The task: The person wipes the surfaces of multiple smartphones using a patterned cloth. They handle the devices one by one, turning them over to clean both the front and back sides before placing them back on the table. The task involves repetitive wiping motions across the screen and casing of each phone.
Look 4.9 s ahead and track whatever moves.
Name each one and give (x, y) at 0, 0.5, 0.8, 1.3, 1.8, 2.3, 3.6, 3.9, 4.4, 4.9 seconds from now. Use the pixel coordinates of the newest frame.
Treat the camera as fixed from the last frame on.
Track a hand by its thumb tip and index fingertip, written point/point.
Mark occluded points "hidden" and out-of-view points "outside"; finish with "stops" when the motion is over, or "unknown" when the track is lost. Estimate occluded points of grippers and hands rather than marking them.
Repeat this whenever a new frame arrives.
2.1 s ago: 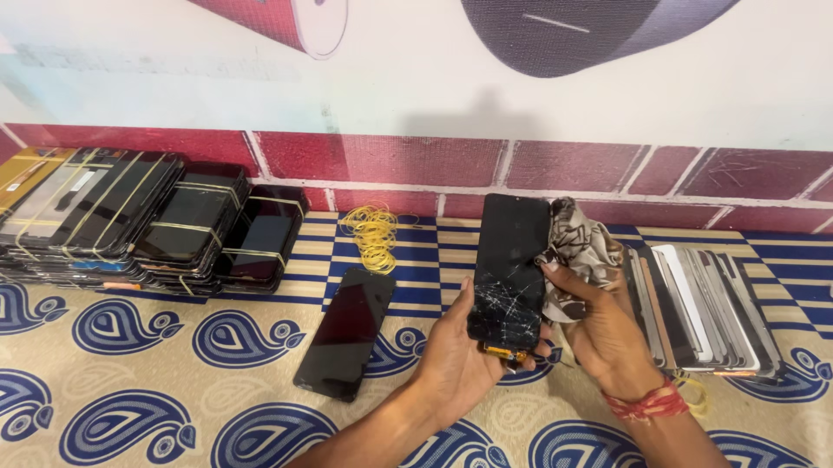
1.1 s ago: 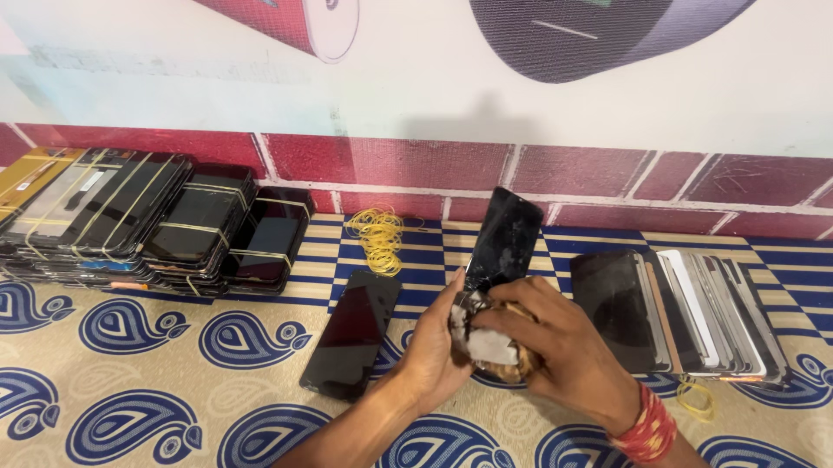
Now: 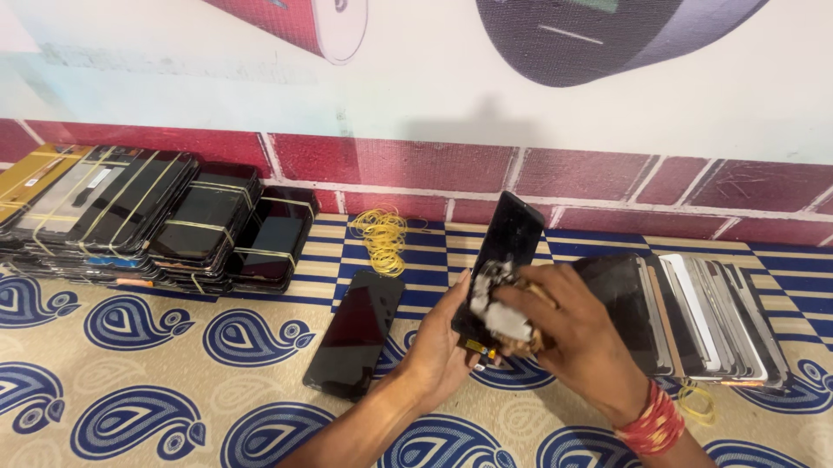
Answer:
patterned cloth: (505, 309) (525, 289) (573, 256) (519, 292) (499, 319) (603, 261) (596, 279) (557, 288) (533, 304) (528, 308)
cracked phone screen with yellow connector: (501, 266) (507, 278) (515, 288) (510, 282) (512, 270) (508, 282) (496, 276) (471, 261) (375, 250) (373, 266)
left hand: (462, 273)/(508, 295) (471, 278)/(509, 305) (481, 287)/(514, 307) (479, 286)/(511, 310) (464, 280)/(501, 301) (468, 273)/(502, 308) (497, 322)/(474, 241) (468, 311)/(472, 217) (398, 276)/(358, 170) (395, 305)/(352, 187)
right hand: (513, 345)/(500, 290) (534, 313)/(524, 267) (585, 292)/(581, 234) (546, 324)/(526, 264) (509, 346)/(501, 292) (588, 271)/(598, 237) (579, 289)/(597, 258) (545, 304)/(553, 264) (517, 312)/(527, 279) (511, 317)/(515, 286)

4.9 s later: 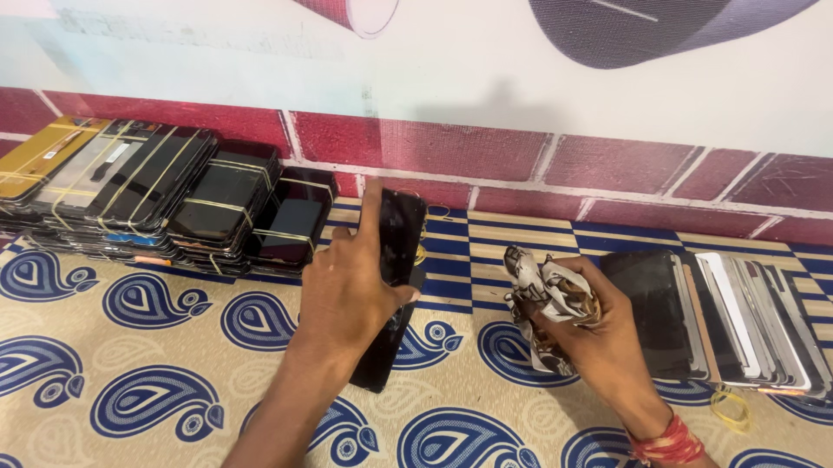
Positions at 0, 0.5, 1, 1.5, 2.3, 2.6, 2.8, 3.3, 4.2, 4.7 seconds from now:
patterned cloth: (549, 302) (548, 303) (546, 303) (560, 295) (630, 259) (647, 254) (657, 247) (667, 254) (615, 270) (610, 268)
cracked phone screen with yellow connector: (393, 254) (390, 317) (391, 319) (372, 320) stops
black phone screen: (647, 312) (647, 312) (647, 312) (647, 312) (647, 312) (662, 321) (660, 316) (619, 287) (565, 293) (538, 294)
left hand: (413, 293)/(373, 170) (398, 363)/(378, 239) (398, 362)/(376, 270) (432, 311)/(398, 233) (601, 388)/(575, 346) (605, 368)/(610, 349) (593, 366)/(592, 359) (526, 326)/(538, 300) (510, 341)/(500, 279) (484, 255)/(535, 288)
right hand: (531, 310)/(536, 279) (530, 310)/(536, 277) (526, 312)/(533, 279) (547, 298)/(551, 271) (620, 261)/(630, 236) (639, 255)/(651, 230) (647, 251)/(660, 228) (656, 251)/(673, 226) (591, 272)/(612, 237) (592, 279)/(597, 254)

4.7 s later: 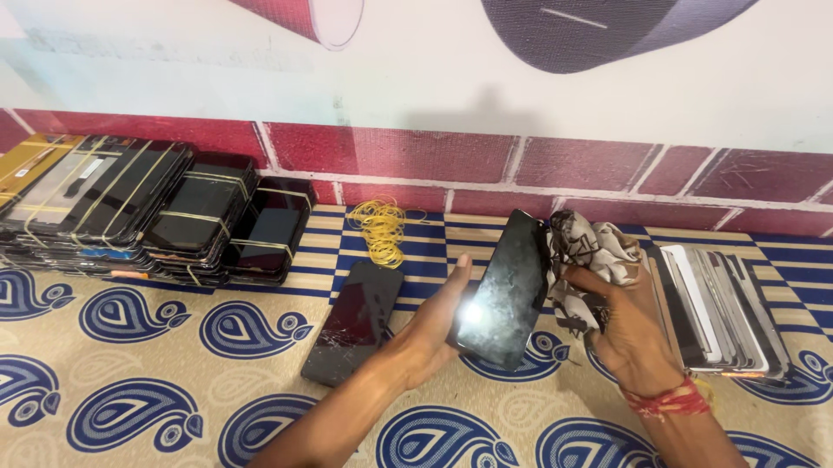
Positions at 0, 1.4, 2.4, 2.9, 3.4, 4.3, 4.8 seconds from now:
patterned cloth: (586, 264) (506, 273) (518, 283) (557, 265) (485, 329) (505, 273) (497, 302)
black phone screen: (504, 290) (485, 318) (482, 308) (495, 295) (478, 269) (490, 287) (471, 266)
left hand: (463, 256)/(514, 287) (468, 276)/(507, 284) (469, 273)/(504, 284) (470, 271)/(518, 299) (450, 260)/(496, 282) (455, 266)/(499, 278) (435, 251)/(483, 265)
right hand: (569, 276)/(574, 251) (500, 323)/(496, 256) (516, 303)/(513, 250) (555, 271)/(557, 240) (509, 363)/(476, 317) (529, 318)/(502, 267) (533, 331)/(496, 297)

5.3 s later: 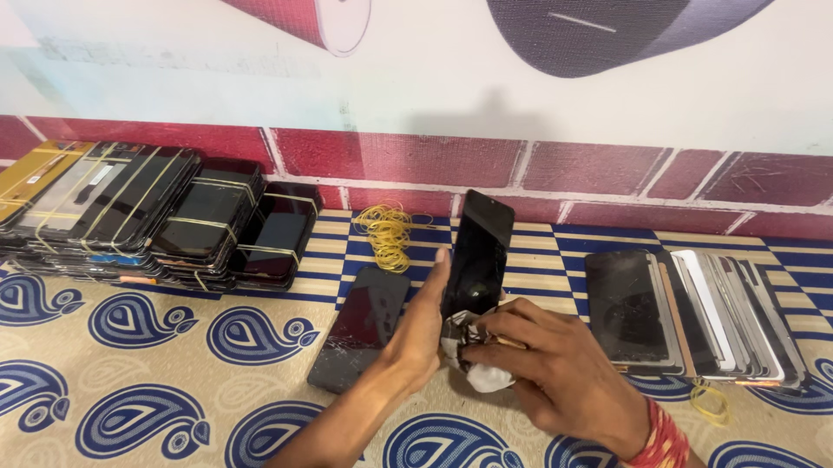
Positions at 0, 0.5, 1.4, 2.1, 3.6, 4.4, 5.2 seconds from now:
patterned cloth: (476, 351) (556, 260) (571, 289) (549, 310) (509, 337) (565, 276) (585, 268)
black phone screen: (478, 266) (500, 297) (485, 288) (478, 322) (382, 325) (354, 329) (354, 329)
left hand: (435, 255)/(491, 285) (471, 270)/(519, 306) (452, 253)/(502, 297) (503, 296)/(495, 263) (401, 319)/(370, 249) (485, 340)/(469, 290) (610, 318)/(590, 305)
right hand: (519, 381)/(472, 353) (570, 298)/(556, 247) (562, 291)/(562, 246) (542, 293)/(541, 286) (518, 317)/(509, 290) (580, 275)/(572, 249) (607, 247)/(588, 240)

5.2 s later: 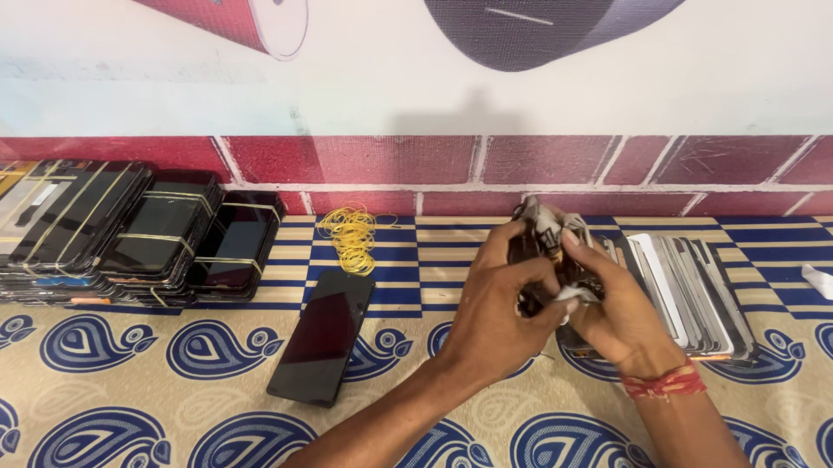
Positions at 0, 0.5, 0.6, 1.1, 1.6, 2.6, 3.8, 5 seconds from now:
patterned cloth: (549, 257) (556, 270) (555, 273) (582, 251) (564, 275) (612, 226) (581, 239) (553, 263)
cracked phone screen with red back: (587, 292) (587, 292) (587, 292) (587, 292) (587, 292) (587, 292) (517, 313) (519, 324)
left hand: (573, 305)/(553, 294) (553, 289)/(520, 225) (549, 276)/(534, 241) (534, 320)/(520, 306) (522, 341)/(577, 287) (580, 380)/(531, 232) (494, 388)/(508, 246) (499, 280)/(493, 239)
right hand: (571, 236)/(553, 230) (596, 238)/(562, 240) (595, 244)/(562, 244) (638, 223)/(596, 207) (597, 251)/(558, 238) (629, 205)/(610, 206) (573, 227)/(570, 226) (531, 277)/(532, 260)

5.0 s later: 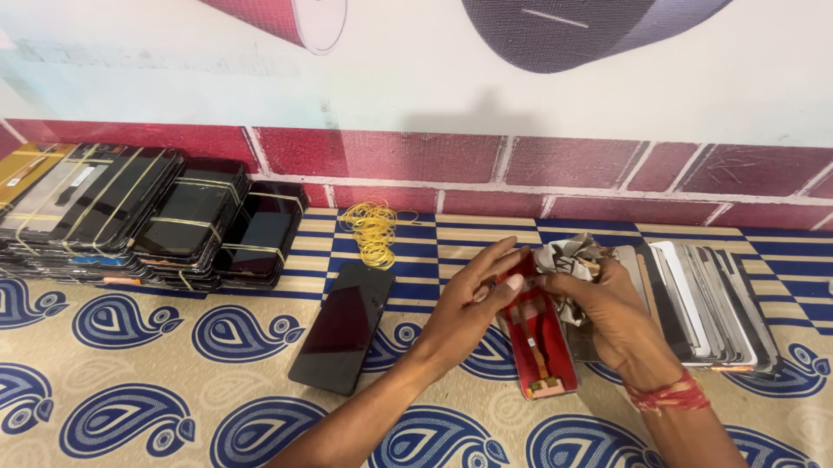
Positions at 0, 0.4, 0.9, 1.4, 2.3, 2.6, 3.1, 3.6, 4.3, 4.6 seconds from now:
patterned cloth: (570, 266) (586, 262) (576, 256) (465, 313) (459, 330) (545, 266) (588, 258) (569, 267) stops
cracked phone screen with red back: (535, 325) (533, 310) (512, 298) (476, 266) (475, 268) (484, 306) (489, 305) (495, 291) (368, 323) (368, 324)
left hand: (517, 280)/(511, 240) (558, 325)/(500, 276) (516, 287)/(531, 319) (437, 256)/(478, 264) (441, 254)/(486, 273) (478, 264)/(514, 285) (475, 271)/(510, 300) (518, 337)/(474, 226) (378, 317)/(339, 255) (388, 309)/(364, 294)
right hand: (547, 280)/(548, 263) (560, 269)/(559, 257) (551, 255)/(564, 234) (471, 365)/(452, 302) (485, 382)/(447, 346) (527, 298)/(532, 248) (563, 274)/(576, 235) (545, 275)/(560, 247) (546, 269)/(551, 248) (541, 270)/(550, 248)

